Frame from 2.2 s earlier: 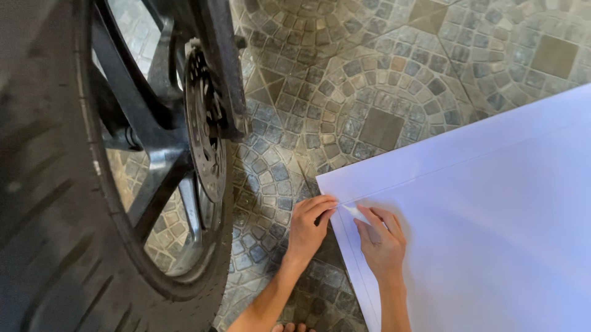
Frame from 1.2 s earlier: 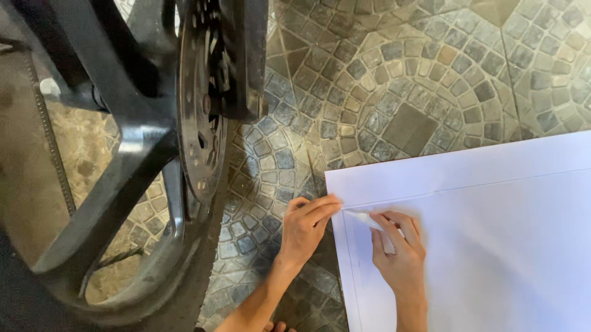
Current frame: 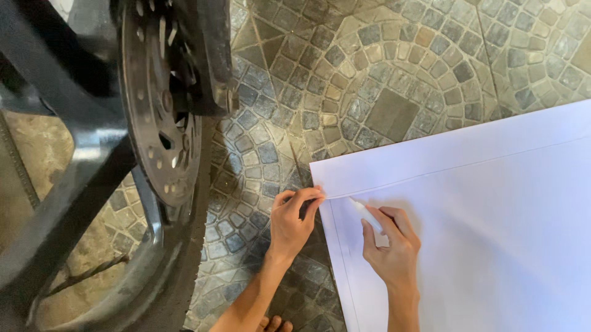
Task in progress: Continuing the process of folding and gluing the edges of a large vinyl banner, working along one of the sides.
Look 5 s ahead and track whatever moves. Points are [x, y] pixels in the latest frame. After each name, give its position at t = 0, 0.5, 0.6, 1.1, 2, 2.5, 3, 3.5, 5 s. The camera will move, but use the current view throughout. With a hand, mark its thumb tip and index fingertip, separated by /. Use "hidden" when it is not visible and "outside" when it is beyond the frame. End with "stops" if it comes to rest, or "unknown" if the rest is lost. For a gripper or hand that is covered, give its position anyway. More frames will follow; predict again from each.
small white glue bottle: [371, 219] [395, 215] [399, 213] [428, 208] [457, 170] [429, 180] [392, 190] [359, 197] [393, 193]
large white vinyl banner: [471, 231] [483, 233] [486, 232] [497, 233] [506, 236] [501, 235] [493, 234] [486, 231] [499, 238]
right hand: [368, 219]/[367, 207] [392, 216]/[393, 205] [398, 216]/[399, 204] [425, 209]/[430, 198] [445, 174]/[462, 169] [419, 182]/[430, 174] [387, 192]/[392, 183] [356, 199]/[357, 192] [388, 196]/[399, 191]

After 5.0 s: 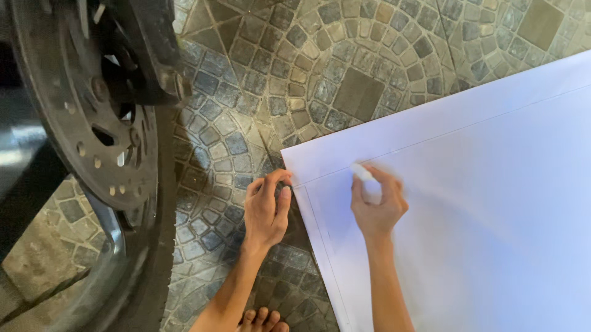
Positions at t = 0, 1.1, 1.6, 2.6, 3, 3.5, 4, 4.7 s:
small white glue bottle: [363, 172] [383, 213] [391, 230] [416, 285] [413, 292] [406, 309] outside outside
large white vinyl banner: [462, 205] [474, 214] stops
left hand: [286, 188]/[289, 175] [299, 182]/[295, 183] [370, 147]/[362, 125] [338, 197]/[344, 167] [310, 228]/[317, 193] [344, 310]/[369, 293] [348, 314]/[355, 304] outside
right hand: [359, 176]/[368, 170] [372, 217]/[388, 215] [380, 227]/[396, 227] [411, 285]/[422, 285] [408, 290]/[419, 290] [400, 303]/[413, 309] outside outside

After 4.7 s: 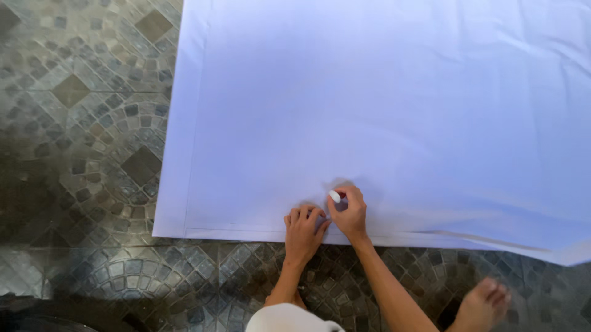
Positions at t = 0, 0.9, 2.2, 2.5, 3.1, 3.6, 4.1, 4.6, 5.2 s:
small white glue bottle: [335, 196] [337, 195] [336, 197] [333, 200] [423, 208] [440, 192] stops
large white vinyl banner: [379, 120] [353, 105] [358, 110] [370, 111] [434, 100] [447, 92] [433, 105] [439, 107] [452, 104]
left hand: [329, 223]/[323, 220] [180, 233]/[164, 227] [157, 235]/[167, 235] [173, 228]/[142, 240] [385, 237]/[383, 226] [404, 235]/[396, 232] [424, 236]/[413, 235] [419, 231]/[412, 232] [452, 235]/[446, 236]
right hand: [331, 198]/[336, 195] [331, 199]/[337, 194] [329, 198]/[336, 196] [329, 203]/[334, 199] [424, 213]/[420, 208] [437, 197]/[440, 191] [447, 249]/[450, 238] [498, 250]/[492, 242] [512, 236]/[517, 238]

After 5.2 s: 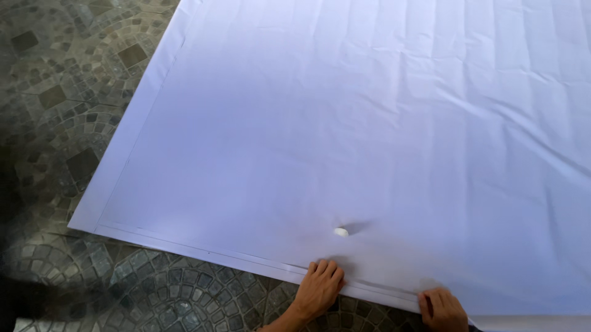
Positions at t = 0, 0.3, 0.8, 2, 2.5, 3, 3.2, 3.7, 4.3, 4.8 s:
large white vinyl banner: [360, 148] [361, 140] [371, 143] [362, 172] [368, 180] [362, 187] [367, 188] [367, 189] [365, 192] [367, 194]
left hand: [343, 278]/[336, 278] [361, 282]/[355, 279] [361, 280]/[355, 278] [379, 283]/[368, 278] [380, 282]/[368, 279] [383, 284]/[370, 281] [383, 283]/[370, 281] [386, 284]/[377, 284] [383, 284]/[377, 283] [389, 297]/[405, 288]
right hand: [420, 293]/[425, 296] [420, 290]/[425, 294] [449, 297]/[449, 297] outside unknown

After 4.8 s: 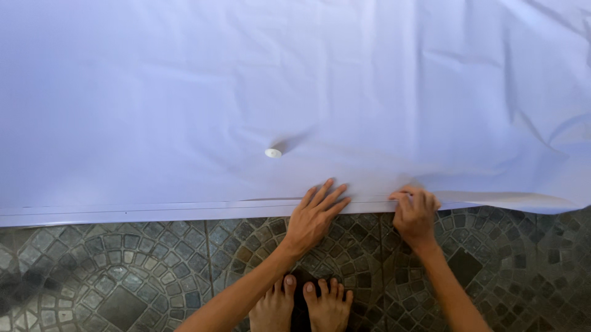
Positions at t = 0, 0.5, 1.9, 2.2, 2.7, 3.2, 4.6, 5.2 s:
small white glue bottle: [272, 152] [272, 152] [257, 186] [262, 197] [275, 207] [322, 207] [409, 146] [409, 146]
large white vinyl banner: [295, 103] [278, 103] [255, 110] [251, 113] [256, 115] [269, 111] [309, 113] [310, 113]
left hand: [335, 211]/[349, 200] [275, 208]/[280, 190] [246, 213]/[240, 213] [245, 211]/[239, 213] [246, 212]/[240, 212] [280, 206]/[278, 208] [345, 201]/[345, 204] [357, 233]/[357, 210]
right hand: [395, 198]/[394, 199] [343, 223]/[349, 191] [262, 188]/[256, 182] [266, 199]/[258, 196] [277, 211]/[271, 210] [324, 210]/[318, 210] [404, 150]/[409, 141] [333, 238]/[332, 209]

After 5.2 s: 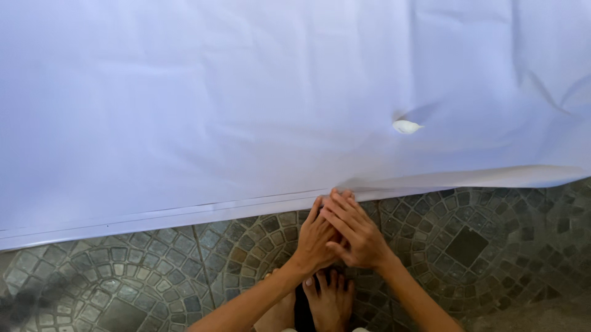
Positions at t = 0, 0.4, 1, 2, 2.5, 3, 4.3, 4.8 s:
large white vinyl banner: [291, 101] [282, 99] [265, 102] [245, 103] [242, 102] [245, 97] [266, 76] [295, 60]
left hand: [353, 229]/[352, 203] [339, 230]/[344, 210] [240, 240]/[249, 212] [272, 241]/[284, 213] [284, 230]/[282, 202] [302, 214]/[295, 196] [331, 200]/[330, 196] [371, 195]/[373, 189]
right hand: [327, 238]/[324, 207] [331, 234]/[319, 203] [364, 223]/[351, 198] [325, 235]/[314, 205] [315, 235]/[322, 197] [311, 201]/[313, 187] [341, 191]/[345, 189] [379, 192]/[382, 188]

